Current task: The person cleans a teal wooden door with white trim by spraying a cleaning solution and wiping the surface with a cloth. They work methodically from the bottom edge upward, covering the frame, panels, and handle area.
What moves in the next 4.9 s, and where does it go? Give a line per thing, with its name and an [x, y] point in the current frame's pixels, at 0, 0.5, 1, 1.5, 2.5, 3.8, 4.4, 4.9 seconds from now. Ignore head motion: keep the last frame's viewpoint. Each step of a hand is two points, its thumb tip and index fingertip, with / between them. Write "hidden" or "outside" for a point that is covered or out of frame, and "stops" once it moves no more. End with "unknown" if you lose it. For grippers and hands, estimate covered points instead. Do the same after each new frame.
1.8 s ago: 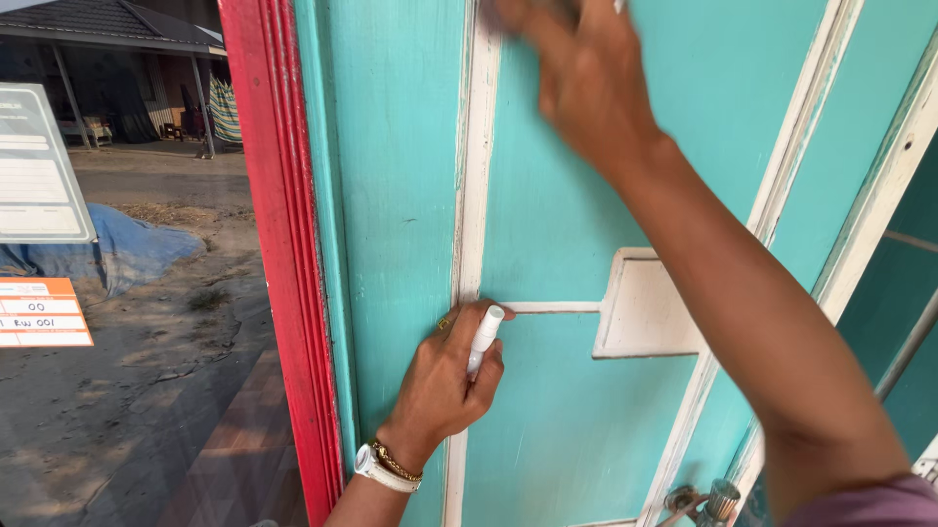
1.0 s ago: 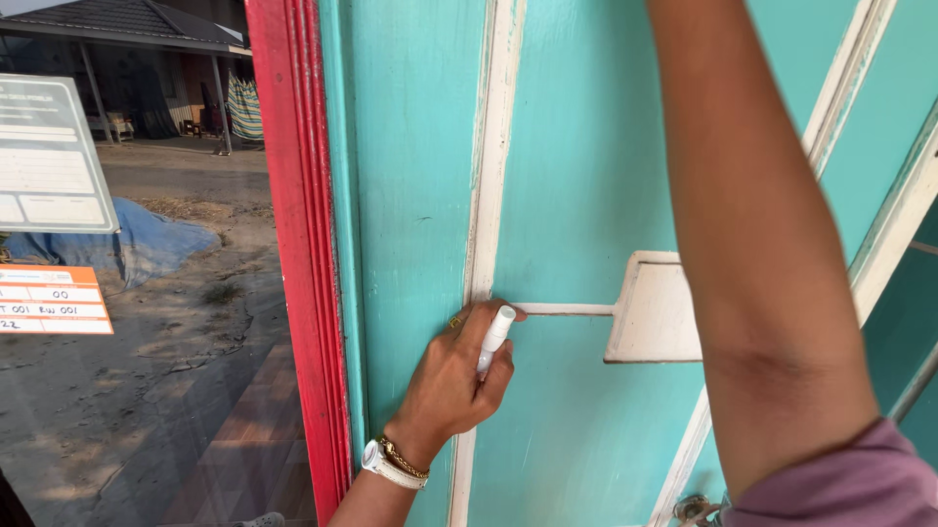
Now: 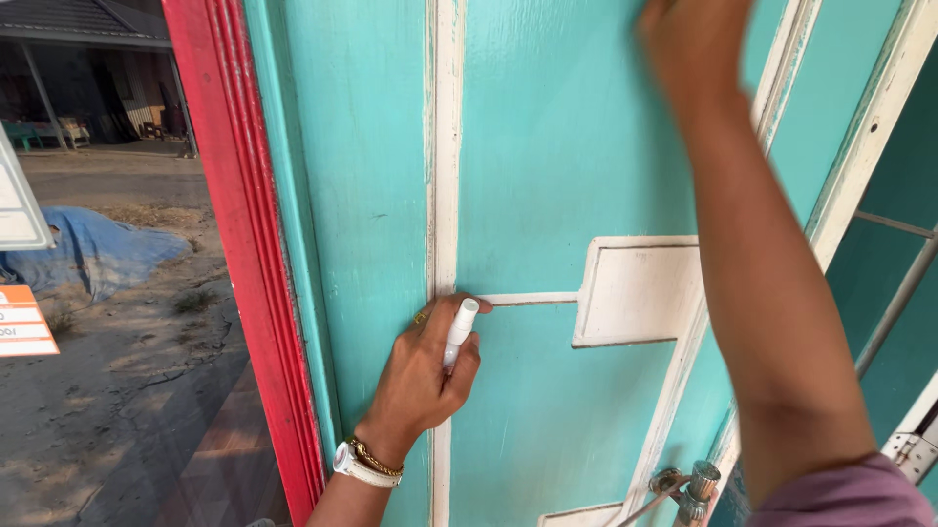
small white spray bottle: [459, 332] [462, 333] [461, 332] [461, 328] [461, 329] [434, 358] [419, 359] [434, 355]
gray cleaning cloth: hidden hidden hidden [666, 61] [583, 230] [577, 175] [498, 284] [484, 234]
left hand: [466, 338]/[479, 309] [468, 341]/[482, 310] [467, 338]/[480, 309] [467, 334]/[477, 306] [471, 333]/[482, 305] [444, 357]/[445, 327] [430, 362]/[428, 333] [428, 372]/[430, 344]
right hand: [632, 14]/[634, 30] [615, 61]/[581, 25] [689, 47]/[685, 36] [675, 101]/[653, 72] [616, 225]/[607, 202] [583, 236]/[563, 190] [527, 300]/[492, 262] [515, 263]/[477, 220]

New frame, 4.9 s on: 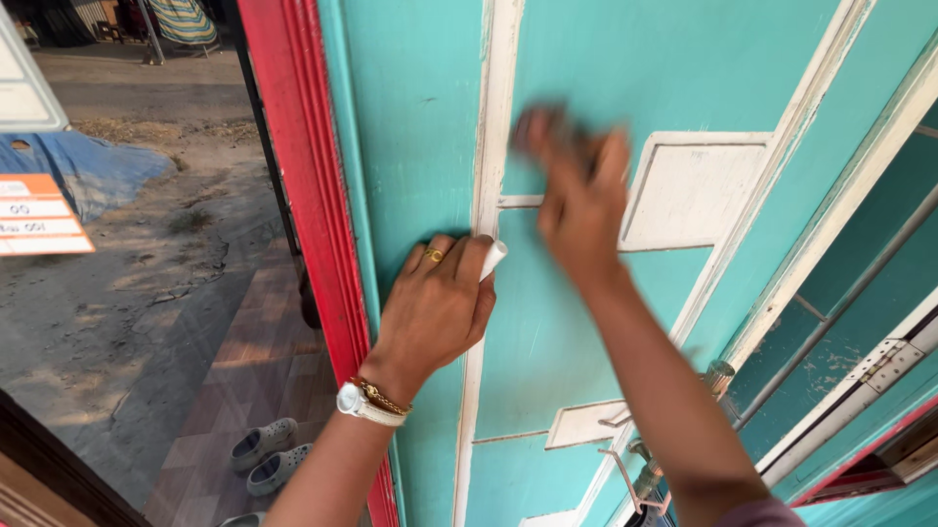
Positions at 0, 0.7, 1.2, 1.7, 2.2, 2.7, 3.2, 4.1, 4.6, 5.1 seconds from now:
small white spray bottle: [490, 262] [488, 281] [488, 283] [483, 285] [483, 288] [485, 287] [483, 286] [534, 329] [545, 341] [557, 357]
gray cleaning cloth: [544, 132] [505, 175] [509, 172] [534, 37] [577, 78] [616, 115] [595, 122] [770, 155] [679, 158] [685, 158]
left hand: [483, 280]/[485, 251] [476, 295]/[476, 270] [476, 297]/[476, 271] [475, 299]/[475, 270] [475, 297]/[473, 270] [482, 298]/[479, 263] [485, 295]/[488, 237] [540, 332]/[533, 309] [551, 339]/[548, 324] [565, 357]/[560, 341]
right hand: [573, 166]/[540, 113] [537, 199]/[498, 159] [535, 187]/[500, 153] [563, 125]/[532, 84] [665, 79]/[687, 29] [625, 174]/[620, 116] [611, 180]/[607, 115] [750, 192]/[758, 153] [699, 196]/[688, 167] [703, 197]/[696, 173]

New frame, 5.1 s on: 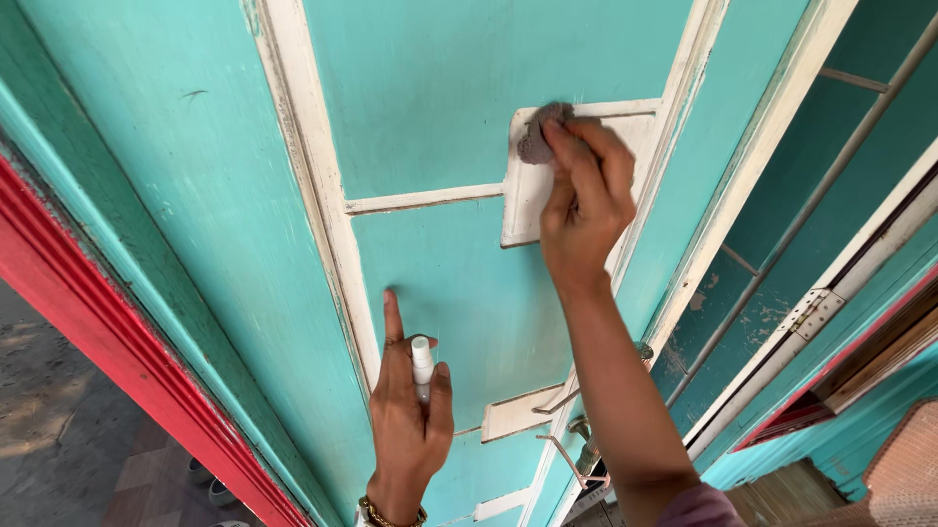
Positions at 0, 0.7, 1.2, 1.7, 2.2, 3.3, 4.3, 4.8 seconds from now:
small white spray bottle: [422, 367] [449, 391] [457, 397] [462, 394] [454, 394] [446, 404] [383, 433] [357, 437]
gray cleaning cloth: [544, 132] [560, 222] [591, 213] [613, 180] [617, 160] [548, 126] [386, 292] [376, 249]
left hand: [431, 367]/[426, 349] [457, 392]/[451, 363] [464, 396]/[460, 379] [470, 397]/[465, 381] [466, 394]/[458, 378] [453, 404]/[449, 383] [391, 432]/[379, 398] [367, 439]/[360, 406]
right hand: [570, 175]/[553, 149] [587, 224]/[569, 205] [612, 211]/[598, 194] [637, 190]/[623, 169] [637, 183]/[625, 159] [567, 155]/[557, 137] [408, 280]/[380, 272] [408, 273]/[376, 258]

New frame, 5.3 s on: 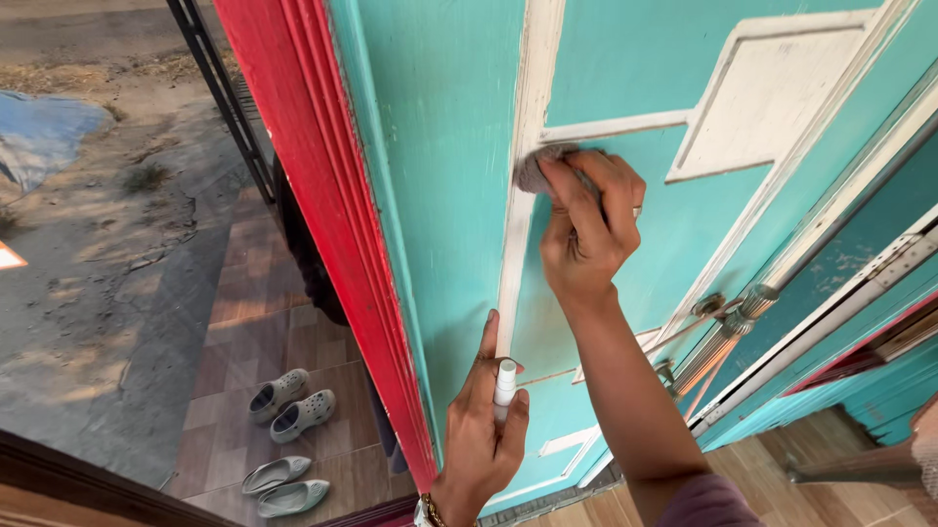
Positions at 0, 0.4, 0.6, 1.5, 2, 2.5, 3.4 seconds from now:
small white spray bottle: [504, 388] [522, 383] [528, 382] [533, 373] [540, 369] [543, 369] [548, 370]
gray cleaning cloth: [541, 167] [559, 169] [545, 241] [566, 241] [580, 257] [588, 248] [615, 253]
left hand: [515, 390]/[500, 337] [533, 383]/[531, 365] [538, 382]/[534, 363] [544, 374]/[541, 355] [549, 372]/[549, 356] [554, 371]/[551, 353] [556, 374]/[551, 348]
right hand: [562, 201]/[553, 182] [572, 186]/[569, 173] [563, 243]/[552, 226] [585, 249]/[572, 233] [602, 260]/[588, 241] [604, 248]/[598, 233] [637, 251]/[626, 233]

